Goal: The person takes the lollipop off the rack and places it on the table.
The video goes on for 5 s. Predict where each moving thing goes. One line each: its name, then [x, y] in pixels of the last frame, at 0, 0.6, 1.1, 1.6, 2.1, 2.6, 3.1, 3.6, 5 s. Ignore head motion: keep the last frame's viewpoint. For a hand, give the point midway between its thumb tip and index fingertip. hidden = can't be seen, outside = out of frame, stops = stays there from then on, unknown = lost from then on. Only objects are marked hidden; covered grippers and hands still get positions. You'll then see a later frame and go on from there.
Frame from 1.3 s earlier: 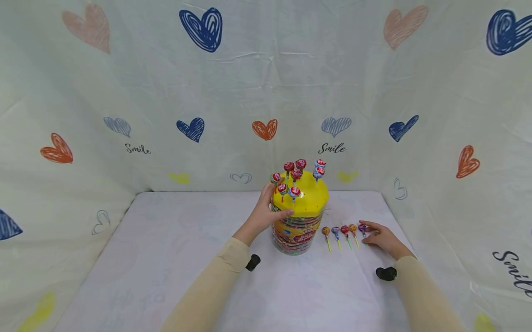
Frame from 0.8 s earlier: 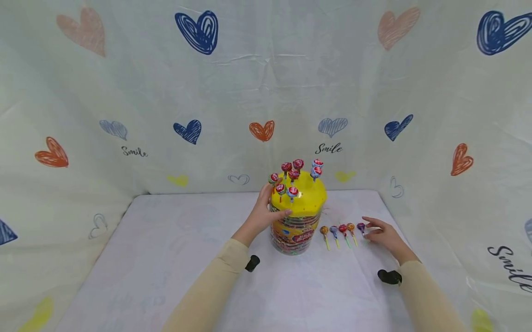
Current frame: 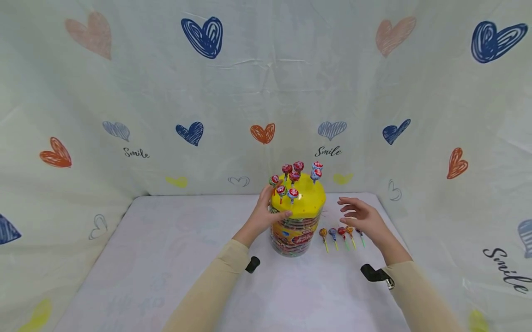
blue lollipop with yellow stick: [316, 174] [316, 174] [314, 177] [315, 174] [332, 176] [337, 208] [334, 230] [333, 247] [331, 255]
right hand: [339, 210] [323, 195] [313, 191] [314, 187] [330, 185] [336, 215] [334, 236] [331, 252] [329, 261]

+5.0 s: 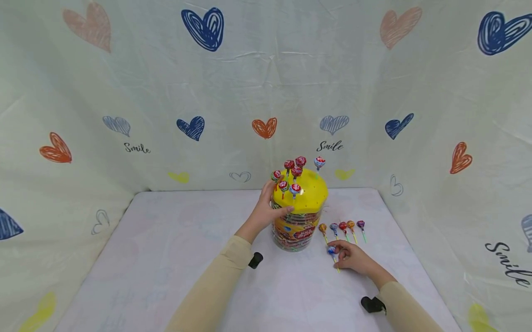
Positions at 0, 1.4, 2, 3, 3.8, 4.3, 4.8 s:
blue lollipop with green stick: [319, 162] [319, 162] [319, 162] [318, 163] [337, 168] [347, 193] [347, 222]
right hand: [329, 257] [333, 247] [330, 207] [315, 173] [334, 176] [345, 200] [346, 227]

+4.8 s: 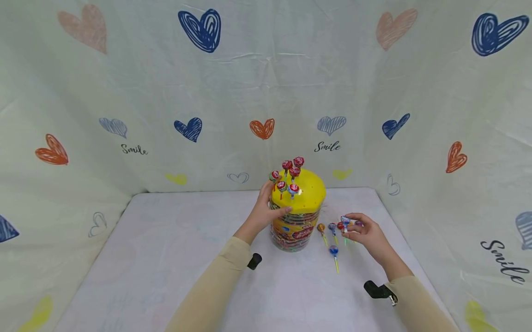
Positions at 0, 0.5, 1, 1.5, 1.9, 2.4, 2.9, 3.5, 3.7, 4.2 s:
blue lollipop with green stick: [345, 222] [344, 244] [342, 248] stops
right hand: [344, 227] [343, 248] [342, 253] [338, 255] [339, 255] [341, 252] [335, 218] [314, 200] [305, 199] [296, 200]

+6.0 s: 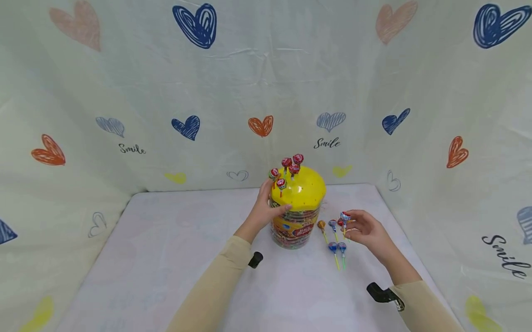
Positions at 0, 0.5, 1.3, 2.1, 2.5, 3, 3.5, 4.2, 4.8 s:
light blue and pink lollipop: [344, 218] [353, 235] [351, 244] stops
right hand: [344, 225] [353, 240] [351, 251] [348, 252] [350, 252] [351, 252] [347, 226] [316, 189] [297, 171]

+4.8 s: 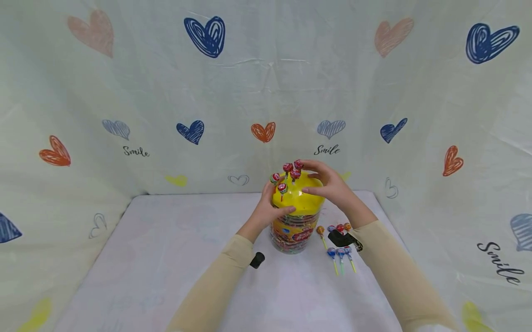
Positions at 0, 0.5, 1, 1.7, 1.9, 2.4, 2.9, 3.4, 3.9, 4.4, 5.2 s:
dark red lollipop: [298, 164] [299, 164] [314, 157] [346, 195] [351, 205] [361, 230] [360, 245] [358, 247] stops
right hand: [299, 175] [298, 174] [312, 168] [344, 202] [350, 212] [360, 234] [357, 250] [355, 253] [353, 253] [356, 246] [330, 200]

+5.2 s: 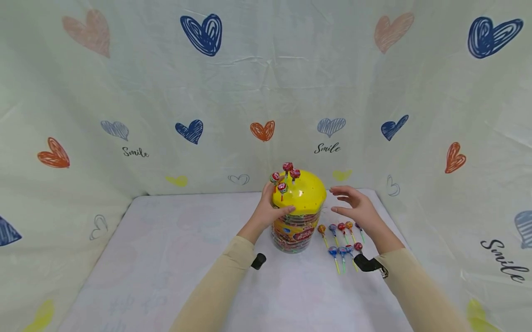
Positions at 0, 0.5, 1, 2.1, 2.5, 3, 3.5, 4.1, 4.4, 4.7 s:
red and pink lollipop: [295, 174] [295, 174] [295, 174] [319, 172] [341, 186] [356, 211] [367, 231] [369, 243] stops
right hand: [331, 199] [312, 190] [299, 187] [320, 184] [344, 197] [358, 220] [368, 235] [369, 249] stops

